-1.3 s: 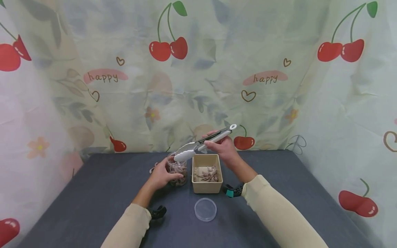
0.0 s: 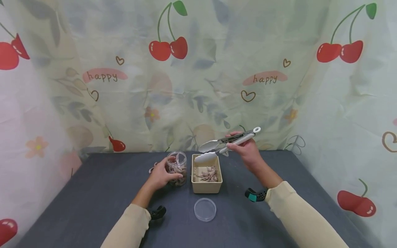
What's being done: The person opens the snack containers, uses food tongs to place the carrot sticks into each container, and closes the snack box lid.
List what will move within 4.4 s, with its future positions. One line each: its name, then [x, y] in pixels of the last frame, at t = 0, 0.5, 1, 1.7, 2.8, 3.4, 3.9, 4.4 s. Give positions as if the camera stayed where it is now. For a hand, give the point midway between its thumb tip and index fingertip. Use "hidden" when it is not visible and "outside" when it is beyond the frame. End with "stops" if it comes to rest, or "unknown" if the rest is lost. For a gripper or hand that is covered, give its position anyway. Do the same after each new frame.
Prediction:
metal tongs with white tips: [227, 143] [227, 149] [226, 153] [224, 154] [223, 155] [223, 156] [222, 158] [221, 159]
right hand: [228, 139] [226, 145] [223, 147] [220, 149] [221, 149] [222, 150] [223, 153] [221, 154]

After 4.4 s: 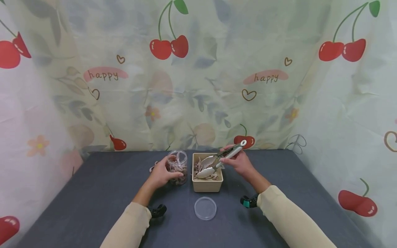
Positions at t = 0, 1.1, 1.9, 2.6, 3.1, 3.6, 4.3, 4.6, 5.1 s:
metal tongs with white tips: [221, 158] [224, 157] [228, 152] [229, 141] [221, 134] [208, 136] [205, 139] [208, 139] [217, 138]
bunch of pinkish snack sticks: hidden [201, 167] [202, 163] [200, 151] [190, 143] [178, 146] [177, 160] hidden hidden
right hand: [221, 153] [223, 153] [228, 147] [230, 137] [222, 130] [210, 132] [207, 134] [210, 134] [219, 133]

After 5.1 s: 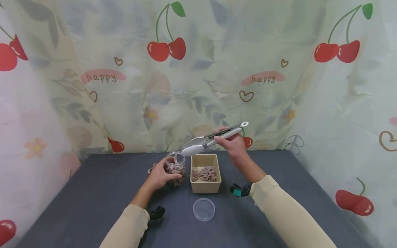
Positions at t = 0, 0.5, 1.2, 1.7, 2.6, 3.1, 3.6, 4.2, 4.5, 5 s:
metal tongs with white tips: [215, 139] [223, 141] [226, 151] [221, 154] [220, 155] [221, 154] [222, 154] [222, 151] [222, 147] [216, 136]
bunch of pinkish snack sticks: hidden hidden hidden hidden hidden [205, 167] [204, 165] [202, 162] [200, 158] [192, 147]
right hand: [217, 134] [225, 137] [226, 146] [219, 149] [219, 151] [219, 151] [221, 150] [221, 147] [221, 143] [215, 134]

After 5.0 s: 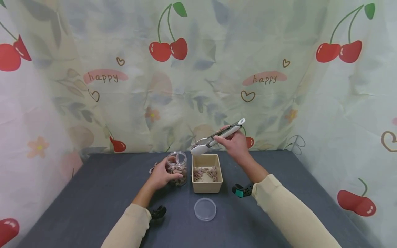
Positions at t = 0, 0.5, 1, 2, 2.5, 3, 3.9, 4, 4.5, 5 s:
metal tongs with white tips: [218, 136] [205, 135] [198, 141] [206, 137] [219, 138] [224, 144] [226, 149] [225, 149] [221, 152] [220, 153]
bunch of pinkish snack sticks: [193, 147] [179, 145] [175, 154] hidden hidden hidden hidden hidden hidden hidden
right hand: [217, 134] [205, 132] [198, 137] [209, 132] [220, 134] [223, 139] [224, 145] [224, 144] [219, 148] [217, 147]

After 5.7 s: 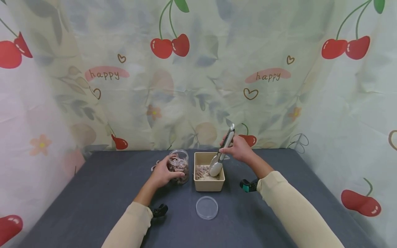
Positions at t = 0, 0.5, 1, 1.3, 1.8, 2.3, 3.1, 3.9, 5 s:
metal tongs with white tips: [223, 149] [225, 147] [225, 140] [221, 134] [210, 130] [203, 134] [218, 136] [226, 151] [223, 160]
bunch of pinkish snack sticks: [210, 170] [208, 166] [201, 160] [196, 153] [182, 148] [177, 158] hidden hidden hidden
right hand: [221, 145] [224, 142] [225, 135] [222, 130] [211, 126] [206, 129] [220, 130] [229, 145] [223, 155]

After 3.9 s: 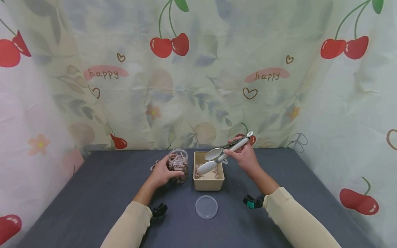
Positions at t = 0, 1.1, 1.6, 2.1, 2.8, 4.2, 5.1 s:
metal tongs with white tips: [226, 151] [222, 160] [223, 160] [223, 159] [222, 158] [223, 133] [203, 136]
bunch of pinkish snack sticks: hidden hidden [200, 169] [200, 167] [199, 166] [194, 141] [178, 156]
right hand: [228, 145] [222, 155] [224, 156] [225, 154] [225, 153] [225, 129] [207, 130]

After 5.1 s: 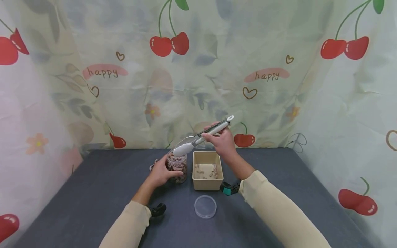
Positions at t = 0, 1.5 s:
metal tongs with white tips: [203, 136] [225, 145]
right hand: [206, 130] [226, 137]

